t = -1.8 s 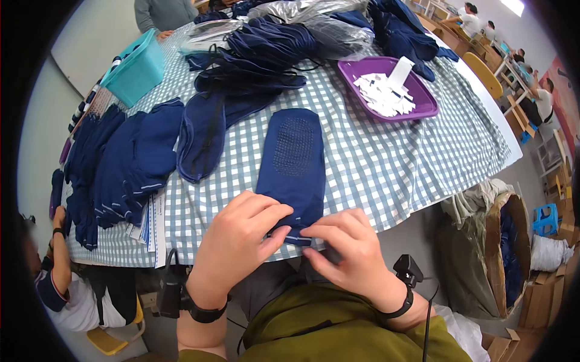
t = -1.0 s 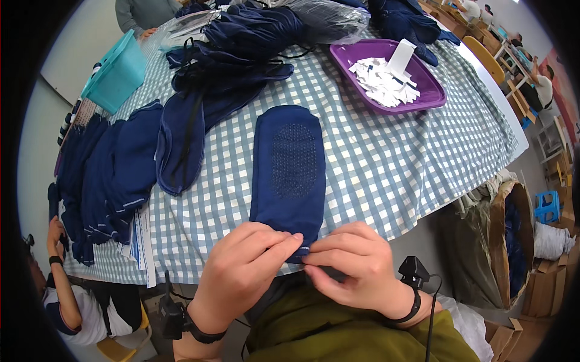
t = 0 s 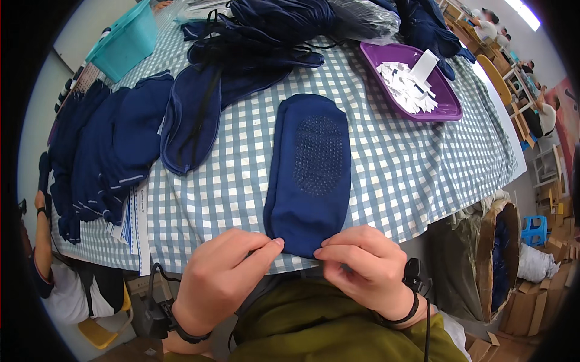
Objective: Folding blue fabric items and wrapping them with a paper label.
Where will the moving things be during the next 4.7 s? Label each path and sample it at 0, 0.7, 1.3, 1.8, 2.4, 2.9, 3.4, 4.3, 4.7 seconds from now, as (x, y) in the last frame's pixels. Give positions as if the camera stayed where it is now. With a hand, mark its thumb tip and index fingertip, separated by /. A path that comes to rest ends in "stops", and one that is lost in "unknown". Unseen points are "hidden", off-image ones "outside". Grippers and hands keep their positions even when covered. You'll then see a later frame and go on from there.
navy blue socks with grip dots: (309, 176) (302, 168) (305, 161) (298, 160) (311, 171) (337, 175) (326, 185) (303, 169) (304, 172)
left hand: (267, 253)/(274, 242) (70, 173)/(90, 159) (297, 117)/(283, 112) (285, 96)/(269, 96) (320, 127)/(315, 121) (347, 144)/(333, 107) (344, 138)/(319, 100) (259, 249)/(254, 243) (282, 263)/(286, 246)
right hand: (332, 253)/(322, 252) (271, 238)/(275, 234) (263, 246)/(280, 241) (268, 257)/(279, 254) (276, 252)/(283, 247) (295, 237)/(299, 238) (301, 228)/(308, 226) (306, 241)/(304, 236) (311, 253)/(307, 245)

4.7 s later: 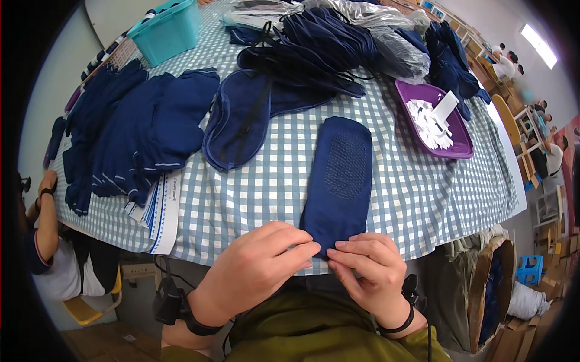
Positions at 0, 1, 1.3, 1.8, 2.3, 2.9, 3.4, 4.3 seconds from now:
navy blue socks with grip dots: (338, 187) (330, 196) (330, 194) (329, 192) (331, 188) (324, 204) (329, 197) (324, 204)
left hand: (306, 266)/(315, 250) (311, 262)/(315, 253) (311, 275)/(323, 263) (310, 257)/(323, 235) (320, 259)/(326, 248) (298, 258)/(310, 247) (313, 247)/(324, 235) (304, 251)/(321, 231)
right hand: (332, 261)/(332, 252) (333, 277)/(340, 261) (337, 256)/(342, 251) (338, 256)/(348, 253) (338, 238)/(345, 232) (321, 270)/(324, 251) (337, 241)/(341, 233) (333, 233)/(340, 226)

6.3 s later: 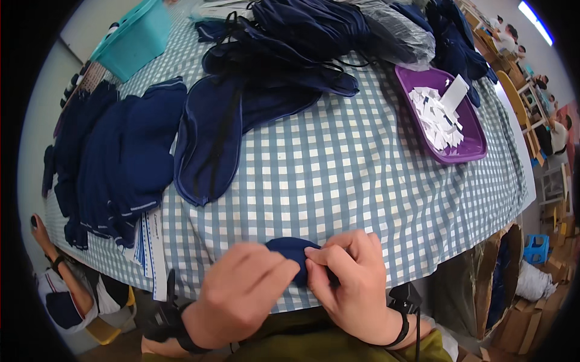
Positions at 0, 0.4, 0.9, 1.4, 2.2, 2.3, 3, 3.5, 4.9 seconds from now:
navy blue socks with grip dots: (295, 255) (303, 258) (298, 230) (308, 207) (301, 347) (299, 350) (303, 348) (323, 323) (397, 245)
navy blue eye mask with black straps: (209, 139) (209, 139) (209, 139) (209, 139) (209, 139) (209, 139) (209, 139) (209, 139) (289, 248)
left hand: (282, 271)/(289, 268) (283, 270)/(292, 256) (283, 250)/(288, 229) (272, 286)/(279, 276) outside/(266, 328) outside/(266, 329) (301, 360)/(288, 336) (70, 235)/(87, 233) (250, 161)/(222, 178)
right hand: (311, 262)/(314, 255) (341, 268)/(332, 250) (311, 257)/(306, 221) (320, 228)/(323, 207) (290, 358)/(289, 318) outside/(289, 322) (303, 361)/(281, 322) (327, 327)/(302, 307) (406, 254)/(382, 214)

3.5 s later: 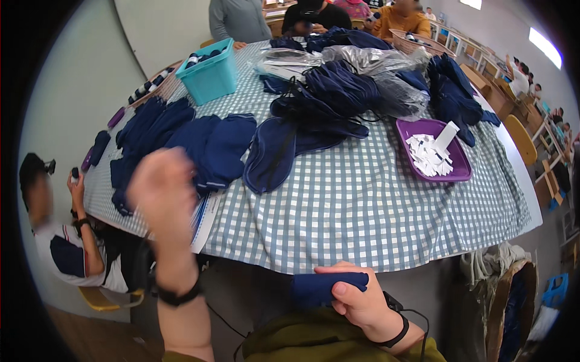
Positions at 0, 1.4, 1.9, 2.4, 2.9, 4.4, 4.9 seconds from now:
navy blue socks with grip dots: (328, 287) (384, 222) (388, 233) (370, 225) (368, 229) (379, 228) (323, 246)
navy blue eye mask with black straps: (271, 155) (312, 217) (314, 218) (313, 217) (327, 225) (328, 223) (336, 221)
left hand: (171, 164)/(178, 172) (296, 164)/(276, 173) (296, 215)/(297, 218) (331, 232)/(332, 208) (322, 249)/(323, 229) (307, 276)/(304, 230) (313, 278)/(308, 252)
right hand: (330, 287)/(314, 274) (386, 219)/(375, 207) (401, 238)/(383, 215) (380, 227)/(367, 211) (379, 229)/(366, 212) (381, 233)/(386, 210) (311, 259)/(323, 230)

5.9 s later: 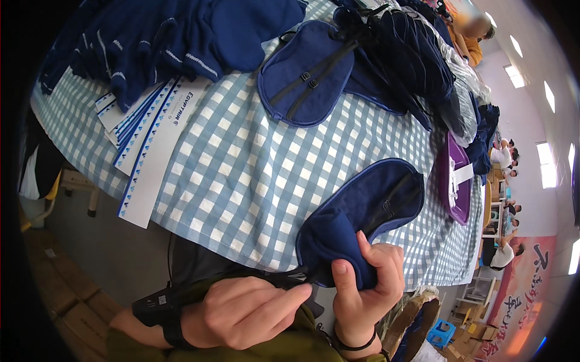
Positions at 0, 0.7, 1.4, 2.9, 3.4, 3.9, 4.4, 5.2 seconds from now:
navy blue socks with grip dots: (342, 247) (343, 248) (342, 246) (335, 248) (330, 247) (334, 255) (344, 260) (333, 252)
left hand: (289, 292)/(307, 282) (289, 292)/(316, 267) (304, 292)/(320, 272) (278, 287)/(289, 275) (261, 299)/(269, 280) (303, 258)/(330, 254) (300, 255)/(327, 252) (325, 260)/(337, 234)
right hand: (325, 259)/(354, 241) (330, 259)/(360, 245) (333, 255)/(358, 246) (320, 258)/(351, 238) (314, 259)/(347, 239) (310, 275)/(344, 232) (337, 288)/(383, 231) (310, 277)/(339, 270)

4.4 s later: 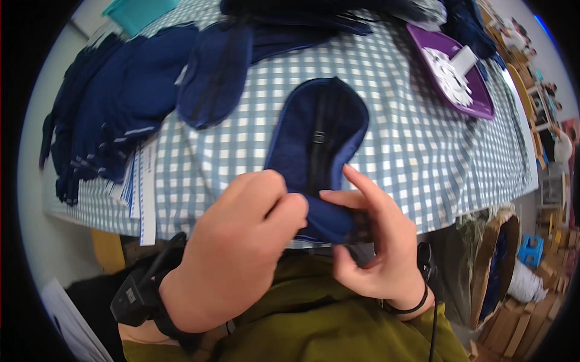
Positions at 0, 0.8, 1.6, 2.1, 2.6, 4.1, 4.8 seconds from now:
navy blue socks with grip dots: (315, 215) (301, 211) (310, 228) (316, 228) (315, 227) (319, 212) (299, 203)
navy blue eye mask with black straps: (315, 157) (316, 153) (312, 157) (311, 157) (311, 158) (311, 156) (300, 166)
left hand: (273, 225)/(282, 214) (292, 222)/(279, 193) (290, 234)/(306, 205) (281, 232)/(301, 203) (289, 236)/(301, 218) (286, 225)/(309, 195) (292, 221)/(302, 206)
right hand: (335, 246)/(343, 169) (302, 242)/(314, 228) (310, 241)/(325, 222) (319, 243)/(327, 211) (315, 255)/(311, 191) (323, 249)/(336, 197) (314, 213)/(318, 203)

